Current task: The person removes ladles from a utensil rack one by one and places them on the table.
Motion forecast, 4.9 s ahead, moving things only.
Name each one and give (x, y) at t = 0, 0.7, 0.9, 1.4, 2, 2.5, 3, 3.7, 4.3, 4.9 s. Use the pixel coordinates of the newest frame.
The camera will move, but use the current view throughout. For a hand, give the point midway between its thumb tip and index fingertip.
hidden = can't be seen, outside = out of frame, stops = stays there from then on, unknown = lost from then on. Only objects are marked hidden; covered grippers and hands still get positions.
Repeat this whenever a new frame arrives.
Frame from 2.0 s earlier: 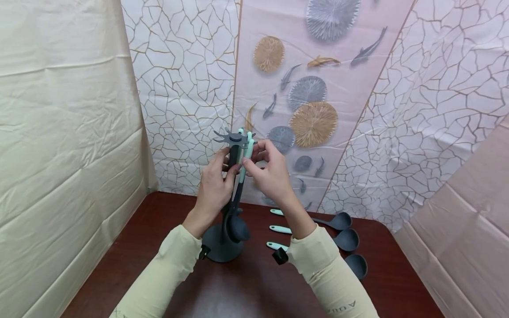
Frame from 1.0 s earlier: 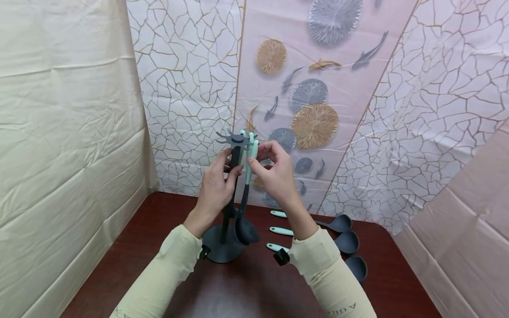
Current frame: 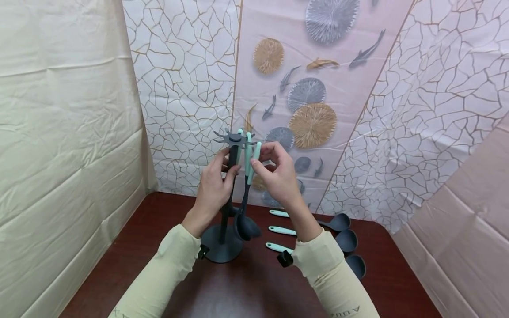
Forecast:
gray ladle with mint handle: (247, 189) (247, 192) (247, 195) (247, 202) (250, 208) (256, 210) (262, 210) (274, 221) (279, 230) (285, 239)
right hand: (259, 155) (260, 159) (258, 163) (256, 168) (254, 171) (256, 173) (256, 177) (255, 188) (253, 202) (253, 217)

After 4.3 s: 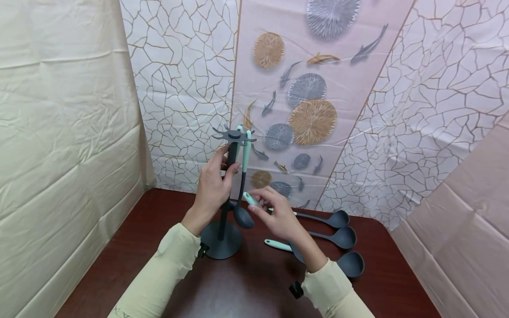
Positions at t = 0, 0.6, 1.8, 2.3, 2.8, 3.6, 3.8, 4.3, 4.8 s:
gray ladle with mint handle: (278, 228) (285, 237) (297, 249) (301, 253) (304, 262) (311, 272) (313, 273) (314, 275) (316, 276)
right hand: (253, 200) (252, 214) (264, 231) (266, 235) (267, 247) (271, 257) (272, 259) (272, 263) (275, 264)

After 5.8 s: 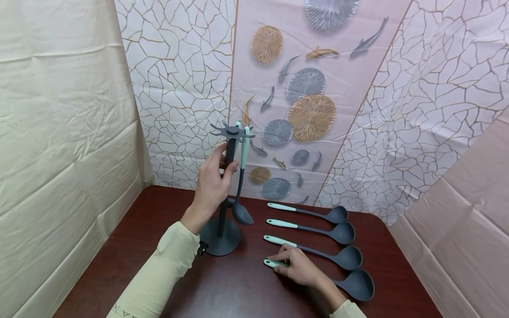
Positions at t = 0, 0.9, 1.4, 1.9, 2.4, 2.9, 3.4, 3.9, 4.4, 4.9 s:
gray ladle with mint handle: (316, 275) (315, 275) (315, 275) (313, 275) (304, 274) stops
right hand: (275, 261) (275, 261) (276, 262) (275, 260) (272, 237) (265, 213) (261, 182) (256, 157) (250, 144) (249, 140)

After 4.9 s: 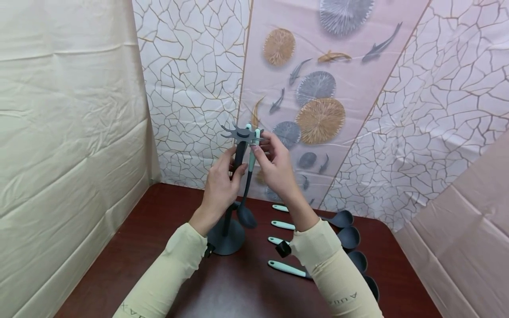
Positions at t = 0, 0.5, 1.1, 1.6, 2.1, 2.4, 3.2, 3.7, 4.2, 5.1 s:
gray ladle with mint handle: (250, 177) (252, 177) (257, 177) (264, 177) (271, 176) (273, 174) (288, 182) (291, 188) (295, 194) (298, 211)
right hand: (259, 141) (260, 142) (262, 144) (264, 142) (272, 137) (273, 138) (278, 148) (278, 152) (276, 160) (269, 183)

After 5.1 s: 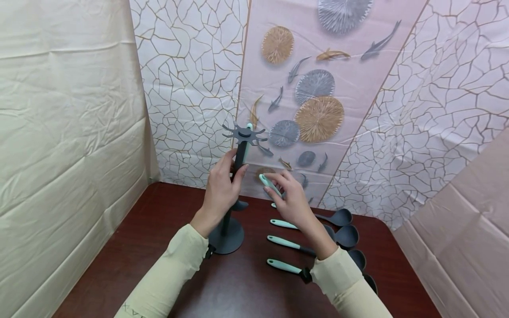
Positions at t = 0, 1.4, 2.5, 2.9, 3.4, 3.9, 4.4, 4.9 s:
gray ladle with mint handle: (297, 209) (304, 250) (312, 281) (316, 288) (318, 296) (320, 301) stops
right hand: (268, 182) (263, 231) (271, 268) (273, 272) (274, 281) (275, 286) (275, 290) (276, 290)

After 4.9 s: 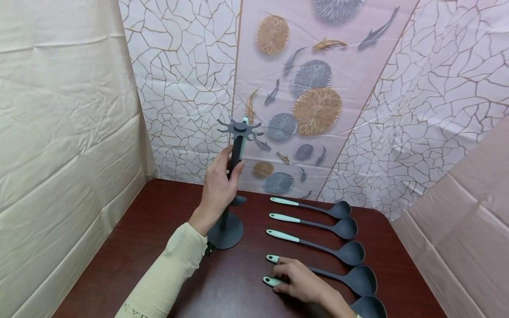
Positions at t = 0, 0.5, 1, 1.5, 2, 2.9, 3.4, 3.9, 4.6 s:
right hand: (276, 284) (276, 286) (274, 285) (274, 283) (272, 268) (281, 224) (281, 198) (276, 186) (275, 172)

